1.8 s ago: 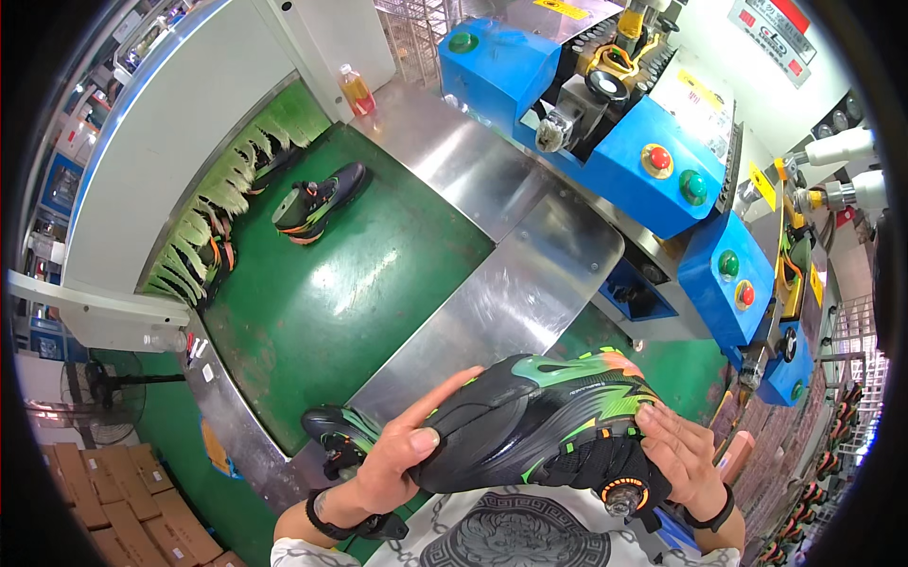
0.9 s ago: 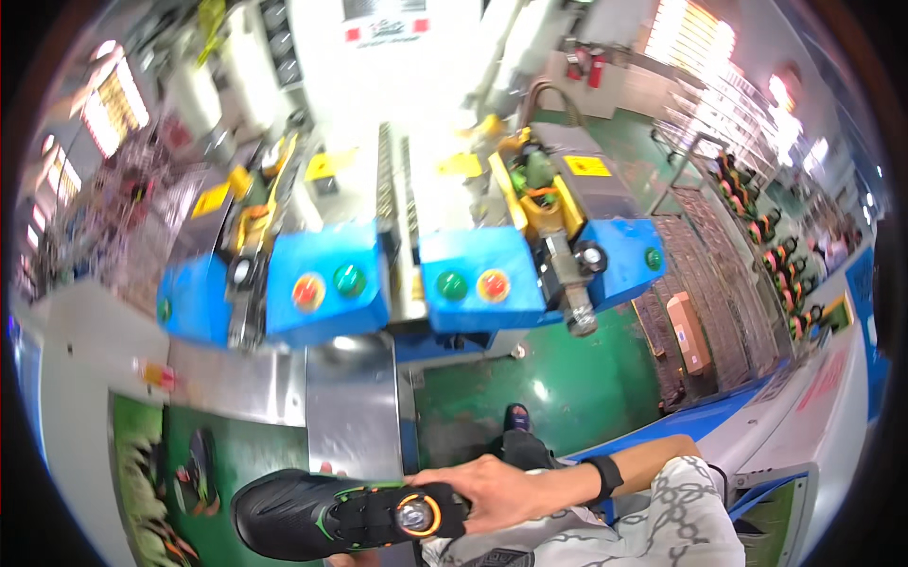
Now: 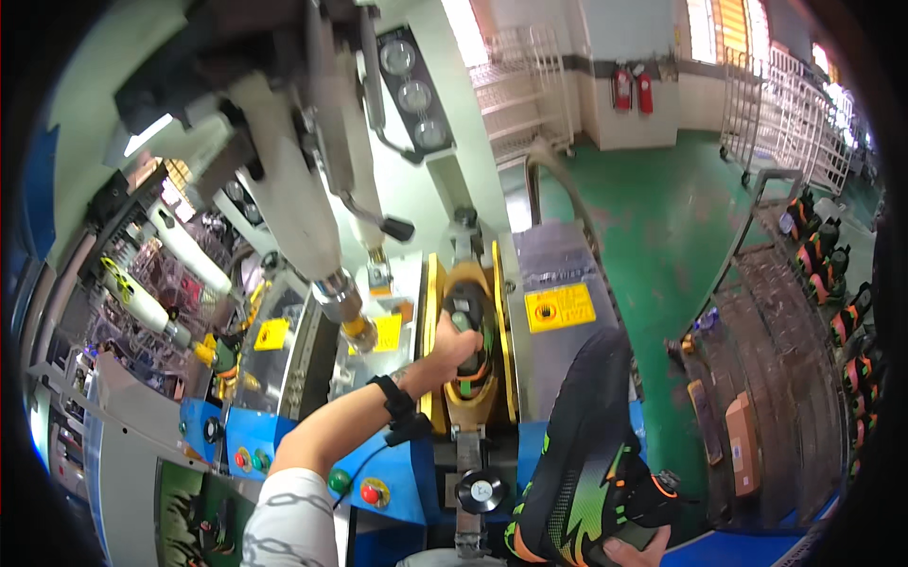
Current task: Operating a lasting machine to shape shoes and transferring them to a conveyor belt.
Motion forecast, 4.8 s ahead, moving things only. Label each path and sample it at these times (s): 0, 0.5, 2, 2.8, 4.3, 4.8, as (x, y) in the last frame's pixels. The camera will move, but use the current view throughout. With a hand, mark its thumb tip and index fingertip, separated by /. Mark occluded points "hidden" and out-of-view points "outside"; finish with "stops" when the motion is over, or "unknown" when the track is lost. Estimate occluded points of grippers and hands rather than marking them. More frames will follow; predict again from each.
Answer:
black and green sneaker: (585, 461) (471, 387) hidden hidden (464, 347) (464, 347)
black and green sneaker: (470, 329) (337, 506) outside outside hidden hidden
left hand: (481, 335)/(470, 310) (290, 538)/(304, 503) outside outside unknown
right hand: (613, 540)/(651, 493) (532, 372)/(538, 363) (346, 564)/(336, 549) outside unknown

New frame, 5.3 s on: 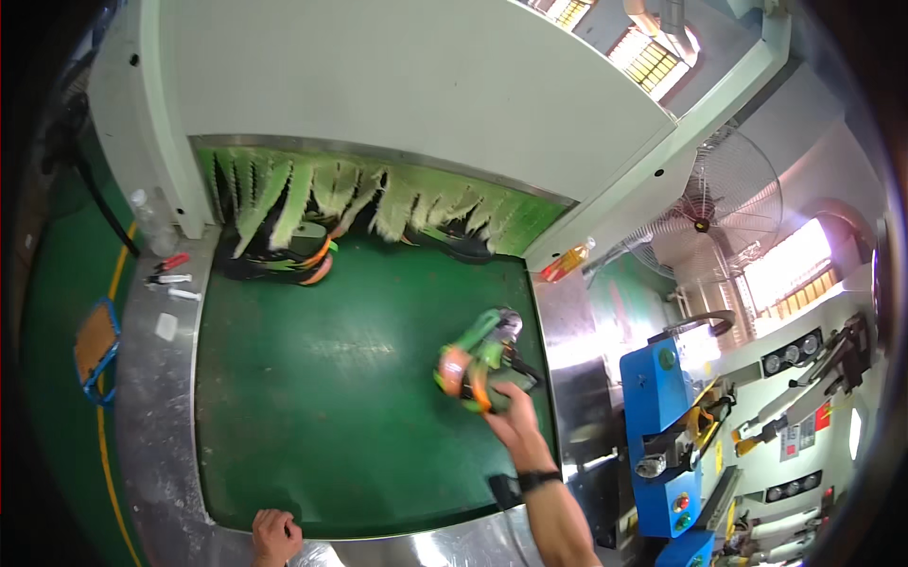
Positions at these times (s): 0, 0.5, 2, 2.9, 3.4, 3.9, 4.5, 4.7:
black and green sneaker: (482, 361) outside outside (700, 503) (723, 442) (709, 409) (716, 415) (716, 415)
black and green sneaker: (706, 413) (706, 413) (706, 413) (695, 411) (699, 348) (520, 423) (591, 472) (611, 499)
left hand: (285, 521)/(284, 519) outside/(492, 562) outside/(670, 551) (698, 417)/(700, 397) (693, 351)/(691, 331) (540, 467)/(509, 447) (593, 502)/(591, 485) (611, 528)/(610, 523)
right hand: (493, 384)/(486, 369) outside outside (697, 546)/(694, 539) (727, 471)/(724, 462) (711, 404)/(709, 407) (698, 490)/(729, 470) (661, 532)/(684, 512)

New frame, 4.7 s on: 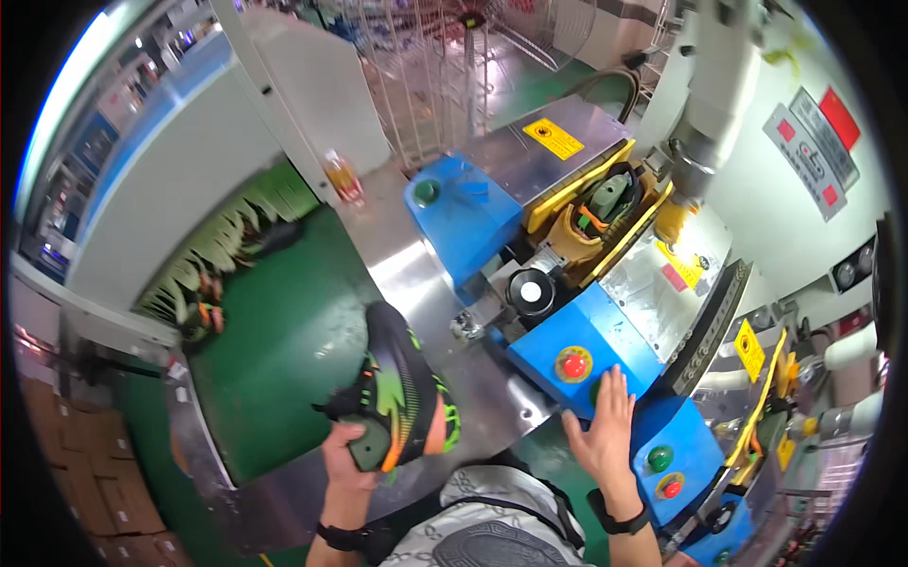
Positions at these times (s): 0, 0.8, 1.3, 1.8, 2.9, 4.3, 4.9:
black and green sneaker: (397, 390) (281, 496) (265, 488) stops
black and green sneaker: (201, 323) (201, 323) (202, 337) (310, 431) outside outside outside
left hand: (356, 427)/(356, 421) (301, 512)/(279, 506) (279, 508)/(265, 504) (273, 503)/(236, 480) (258, 558)/(343, 532) (278, 555)/(342, 518) (308, 560)/(356, 526)
right hand: (570, 421)/(608, 381) (399, 438)/(406, 415) (203, 337)/(199, 313) (321, 461)/(325, 442) outside outside outside

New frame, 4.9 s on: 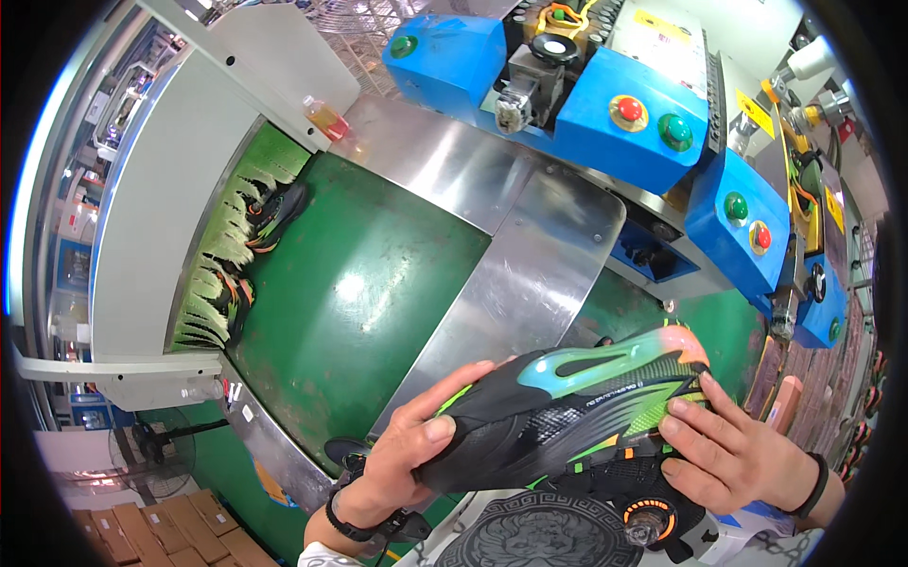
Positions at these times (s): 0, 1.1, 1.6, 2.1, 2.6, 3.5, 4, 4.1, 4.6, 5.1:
black and green sneaker: (804, 181) (804, 181) (801, 174) (824, 217) (643, 277) (580, 281) (508, 362) (471, 350) (474, 347) (576, 415)
black and green sneaker: (349, 458) (349, 458) (349, 458) (349, 458) (349, 458) (349, 458) (349, 458) (349, 458) (393, 447) (423, 370)
black and green sneaker: (567, 418) (813, 263) (837, 293) (842, 233) (802, 165) (807, 161) hidden hidden hidden hidden
left hand: (448, 428)/(492, 365) (810, 273)/(789, 228) (805, 181)/(797, 158) (817, 224)/(788, 185) (664, 301)/(630, 278) (549, 293)/(548, 285) (524, 400)/(477, 388) (510, 379)/(462, 367) (416, 463)/(391, 467) (410, 419)/(406, 374)
right hand: (677, 475)/(667, 465) (822, 326)/(812, 294) (837, 349)/(838, 338) (857, 268)/(849, 252) (809, 164)/(807, 164) (677, 167)/(690, 131) (618, 326)/(600, 308) (598, 338)/(579, 324) (503, 383)/(503, 356) (548, 476)/(564, 421)

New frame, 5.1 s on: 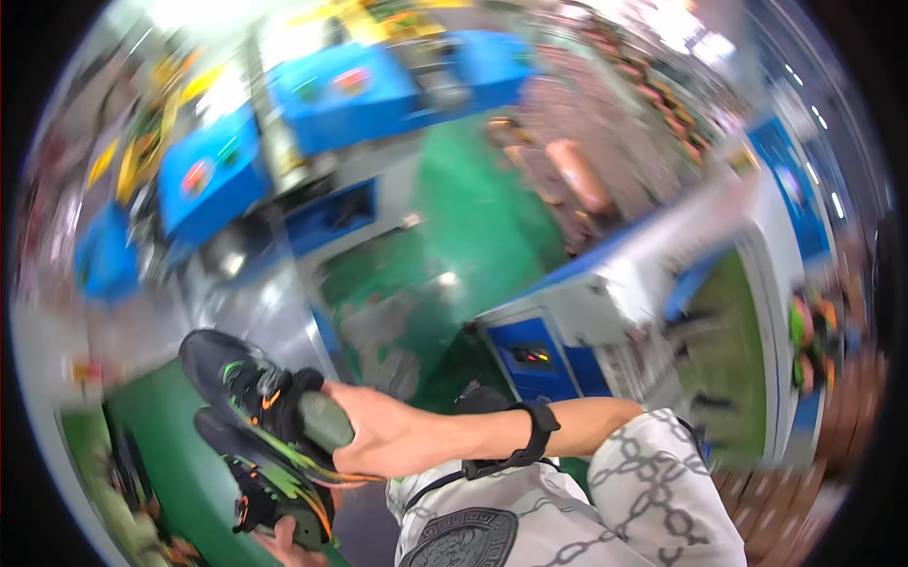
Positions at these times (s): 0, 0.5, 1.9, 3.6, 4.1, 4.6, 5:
black and green sneaker: (270, 404) (745, 463) hidden hidden hidden hidden hidden
black and green sneaker: (267, 482) (664, 423) hidden hidden hidden hidden hidden
black and green sneaker: (130, 475) (130, 475) (130, 475) (268, 518) (269, 538) (266, 537) (264, 521)
left hand: (287, 523)/(255, 497) (648, 460)/(638, 399) outside outside/(186, 554) outside/(183, 552) outside/(188, 558) outside/(196, 548)
right hand: (340, 465)/(296, 414) (705, 502)/(715, 476) (141, 472)/(114, 459) (371, 471)/(264, 452) (385, 483)/(261, 463) (388, 457)/(271, 477) (339, 439)/(288, 457)

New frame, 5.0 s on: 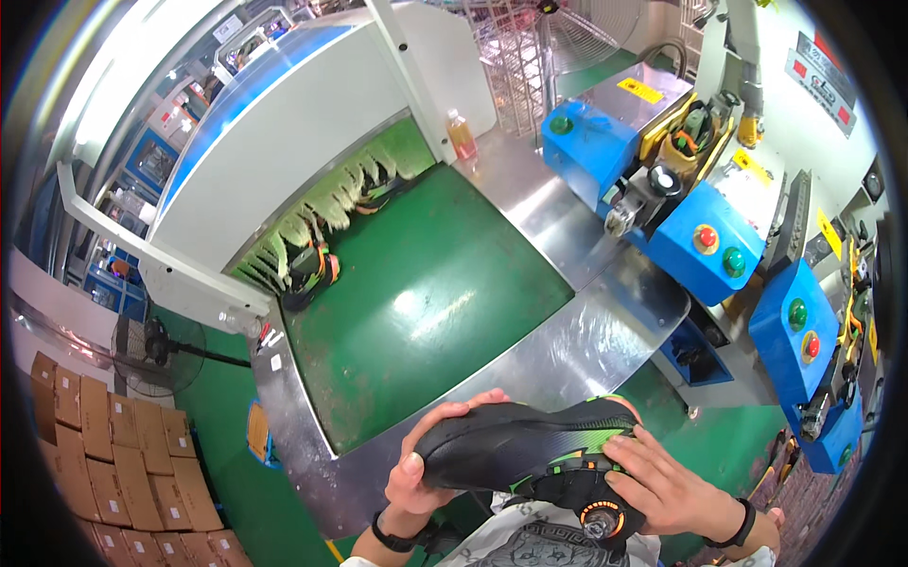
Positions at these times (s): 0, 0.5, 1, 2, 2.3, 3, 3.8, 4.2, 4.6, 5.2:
black and green sneaker: (692, 130) (692, 130) (692, 130) (640, 88) (501, 142) (578, 334) (593, 313) (598, 321) (680, 356) (639, 451)
black and green sneaker: (528, 456) (618, 442) (711, 377) (718, 162) (695, 144) (693, 139) (695, 123) stops
left hand: (407, 453)/(477, 400) (496, 437)/(542, 391) (680, 398)/(679, 363) (600, 108)/(597, 93) (489, 187)/(478, 185) (564, 365)/(553, 352) (584, 348)/(574, 330) (586, 354)/(575, 323) (670, 484)/(670, 411) (605, 408)/(634, 367)
right hand: (621, 503)/(608, 479) (656, 506)/(647, 484) (725, 467)/(728, 418) (747, 198)/(746, 202) (707, 131)/(705, 135) (689, 125)/(697, 132) (681, 125)/(697, 130) (722, 304)/(741, 265) (696, 375)/(667, 342) (678, 456)/(619, 429)

